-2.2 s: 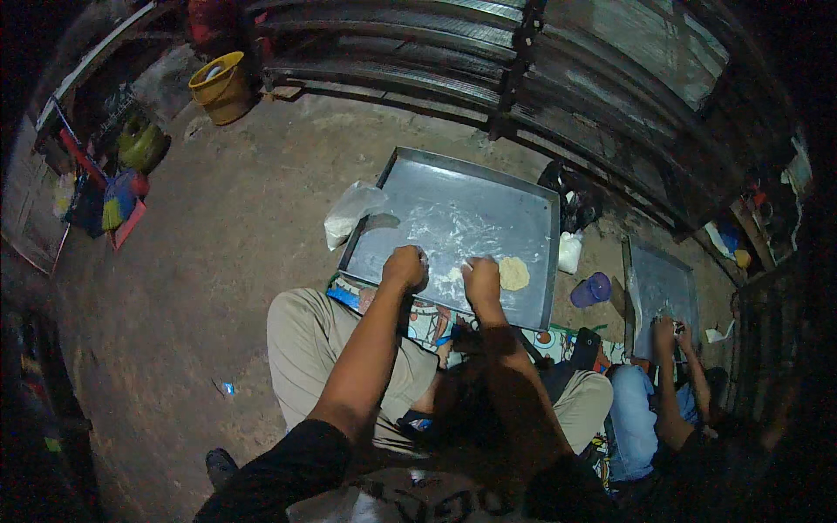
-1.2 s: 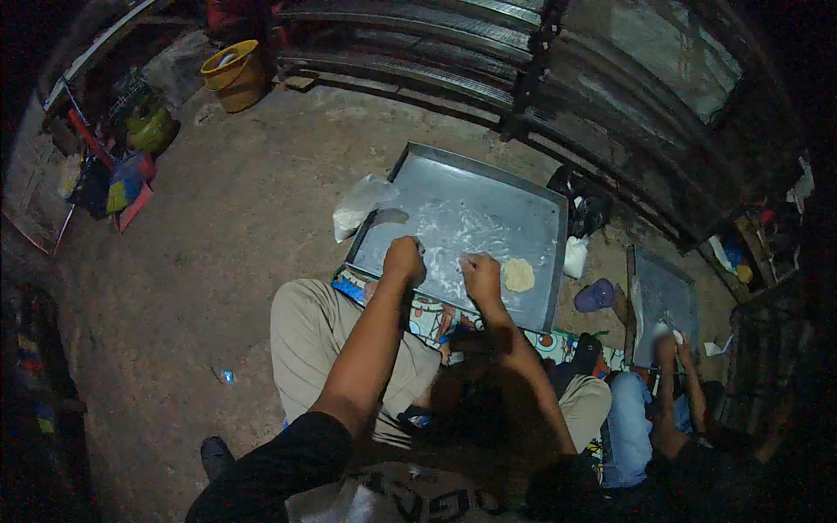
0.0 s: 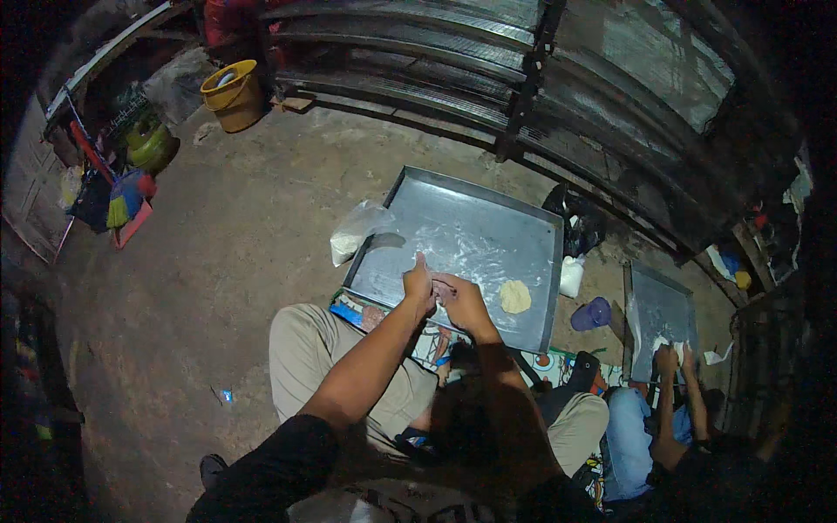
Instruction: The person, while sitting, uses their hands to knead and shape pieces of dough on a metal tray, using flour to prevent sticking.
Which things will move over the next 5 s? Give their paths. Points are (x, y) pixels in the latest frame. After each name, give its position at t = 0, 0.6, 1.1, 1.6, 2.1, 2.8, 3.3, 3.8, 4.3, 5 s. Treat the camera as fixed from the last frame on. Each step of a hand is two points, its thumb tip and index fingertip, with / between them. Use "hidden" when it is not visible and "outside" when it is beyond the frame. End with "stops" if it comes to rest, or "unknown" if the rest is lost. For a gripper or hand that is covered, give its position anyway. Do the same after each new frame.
pale yellow dough lump: (514, 297) (514, 297) (514, 297) (514, 297) (514, 297) (514, 297) (514, 297) (514, 297) (501, 295) (485, 262)
small whitish dough scrap: hidden hidden (474, 276) (457, 263) (457, 261) (461, 277) (469, 282) (445, 275) hidden hidden
left hand: (425, 251)/(439, 267) (475, 275)/(476, 268) (468, 270)/(468, 268) (453, 262)/(462, 261) (458, 263)/(462, 255) (464, 271)/(463, 263) (475, 275)/(474, 255) (435, 253)/(456, 266) (447, 255)/(451, 267) (482, 268)/(474, 238)
right hand: (442, 285)/(439, 272) (485, 265)/(464, 267) (497, 258)/(481, 267) (462, 266)/(463, 257) (464, 261)/(459, 273) (470, 260)/(454, 278) (478, 264)/(462, 275) (460, 273)/(458, 264) (494, 293)/(514, 290) (494, 248)/(472, 248)

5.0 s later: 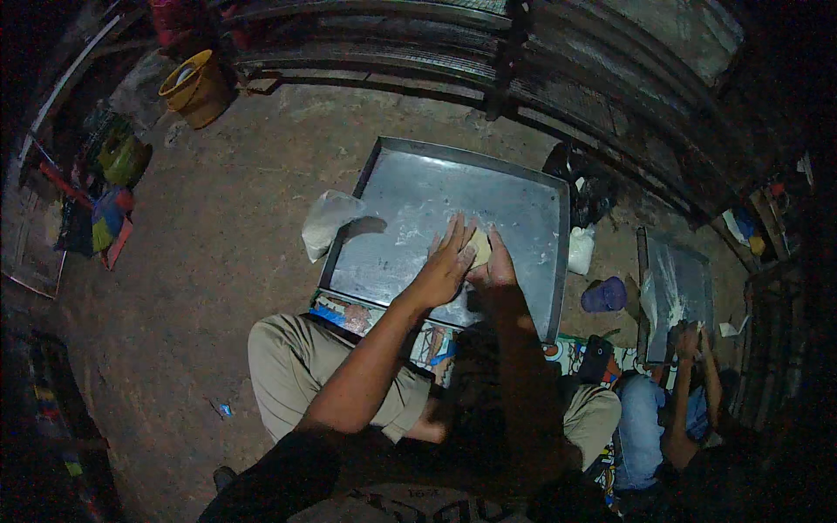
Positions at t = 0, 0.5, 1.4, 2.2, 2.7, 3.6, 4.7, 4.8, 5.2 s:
pale yellow dough lump: (479, 247) (490, 247) (473, 252) (472, 248) (464, 235) (438, 231) (456, 233) (452, 233) (442, 243)
left hand: (475, 255)/(464, 218) (486, 282)/(489, 233) (463, 251)/(459, 239) (471, 270)/(478, 225) (467, 260)/(462, 218) (453, 238)/(446, 221) (457, 244)/(455, 212) (454, 247)/(454, 216) (440, 230)/(445, 232)
right hand: (491, 224)/(465, 225) (524, 212)/(496, 225) (474, 241)/(460, 247) (492, 217)/(465, 232) (481, 234)/(457, 236) (476, 227)/(477, 221) (458, 242)/(462, 225) (457, 240)/(462, 228) (445, 244)/(451, 242)

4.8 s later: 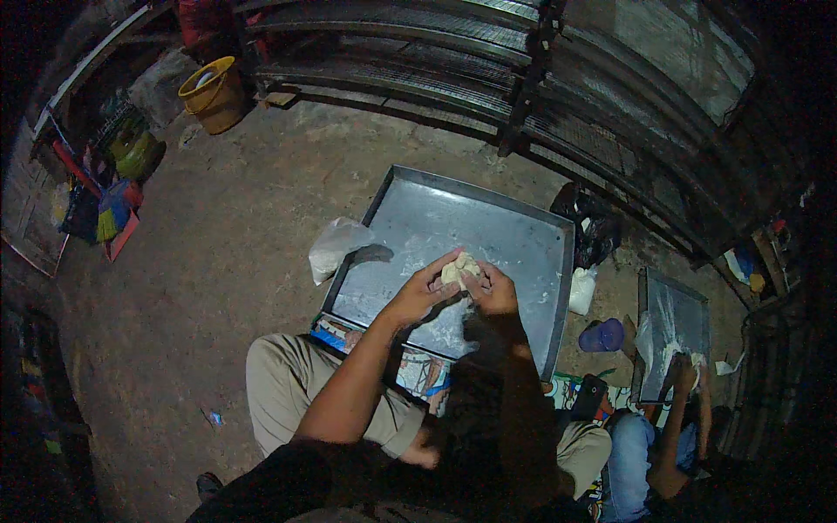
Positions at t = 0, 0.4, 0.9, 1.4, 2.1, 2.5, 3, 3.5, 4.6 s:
left hand: (459, 283)/(461, 252) (446, 264)/(451, 266) (451, 264)/(465, 252) (458, 273)/(461, 264) (442, 262)/(457, 269) (452, 262)/(451, 260) (457, 272)/(455, 266) (459, 280)/(454, 256) (456, 271)/(462, 269)
right hand: (462, 275)/(468, 263) (451, 279)/(456, 276) (463, 274)/(454, 297) (472, 270)/(455, 279) (457, 279)/(452, 291) (472, 264)/(465, 270) (461, 268)/(477, 251) (473, 260)/(468, 266) (466, 271)/(466, 274)

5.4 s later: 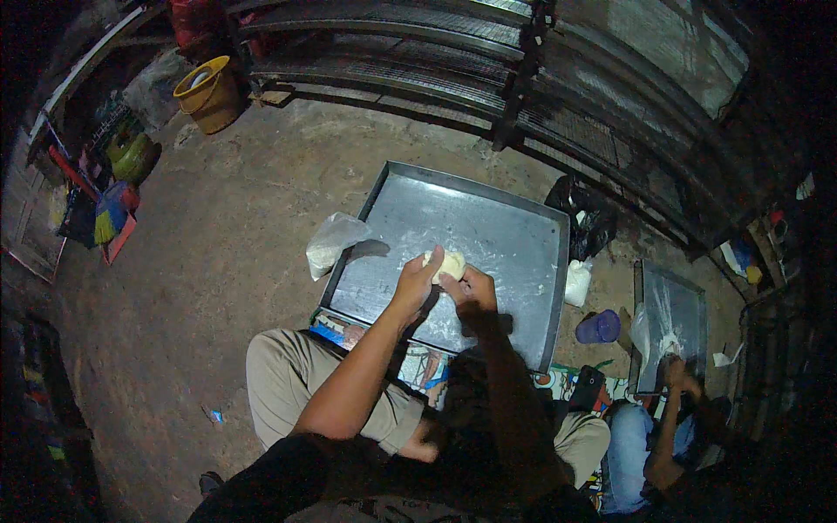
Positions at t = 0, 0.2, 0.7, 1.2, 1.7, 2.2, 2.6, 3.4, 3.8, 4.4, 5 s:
pale yellow dough lump: (447, 267) (451, 263) (457, 268) (446, 266) (451, 287) (461, 268) (446, 269) (449, 258) (438, 263) (456, 264) (445, 279)
left hand: (440, 247)/(452, 262) (443, 252)/(456, 262) (451, 257)/(456, 265) (424, 245)/(446, 256) (430, 252)/(450, 289) (454, 265)/(454, 264) (442, 261)/(442, 263) (437, 255)/(451, 262) (432, 254)/(437, 255) (442, 258)/(446, 264) (433, 252)/(452, 260)
right hand: (444, 275)/(443, 269) (455, 270)/(450, 267) (456, 269)/(450, 266) (443, 271)/(455, 243) (435, 308)/(447, 277) (451, 268)/(451, 266) (449, 266)/(443, 266) (449, 261)/(458, 260) (453, 259)/(457, 261) (467, 256)/(467, 261) (484, 250)/(463, 250)

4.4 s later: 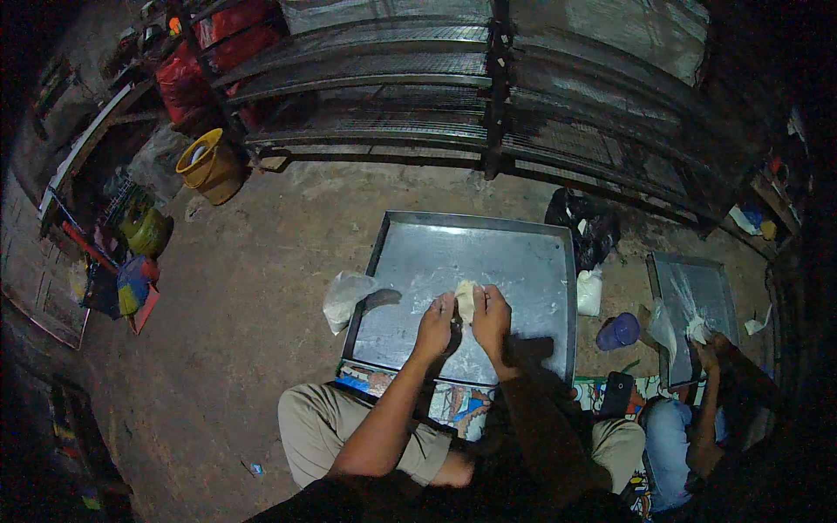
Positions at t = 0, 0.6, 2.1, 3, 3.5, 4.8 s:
pale yellow dough lump: (466, 299) (457, 316) (423, 318) (444, 323) (457, 326) (459, 353)
left hand: (451, 296)/(457, 300) (442, 292)/(462, 296) (417, 289)/(423, 306) (466, 309)/(465, 309) (458, 306)/(453, 295) (455, 311)/(452, 274)
right hand: (475, 290)/(477, 294) (489, 282)/(469, 286) (484, 305)/(493, 304) (498, 274)/(477, 277) (514, 271)/(494, 269) (481, 289)/(483, 271)

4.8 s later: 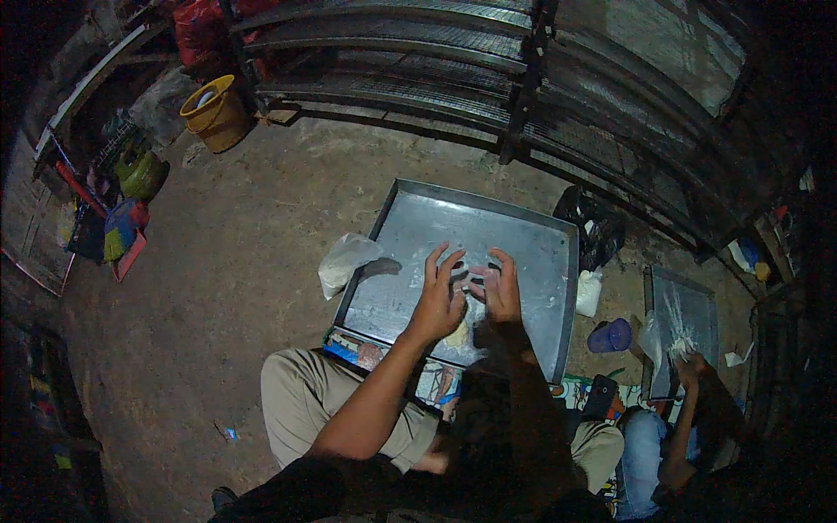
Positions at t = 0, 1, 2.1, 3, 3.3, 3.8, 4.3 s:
pale yellow dough lump: (456, 335) (456, 335) (455, 311) (485, 303) (442, 308) (484, 252) (468, 321)
left hand: (457, 290)/(461, 252) (453, 287)/(441, 246) (428, 274)/(431, 275) (411, 307)/(411, 299) (406, 310)/(403, 297) (389, 318)/(408, 292) (386, 315)/(403, 292)
right hand: (488, 271)/(490, 253) (478, 277)/(492, 256) (444, 331)/(455, 316) (464, 313)/(471, 297) (441, 319)/(442, 314) (478, 260)/(481, 257) (462, 332)/(460, 315)

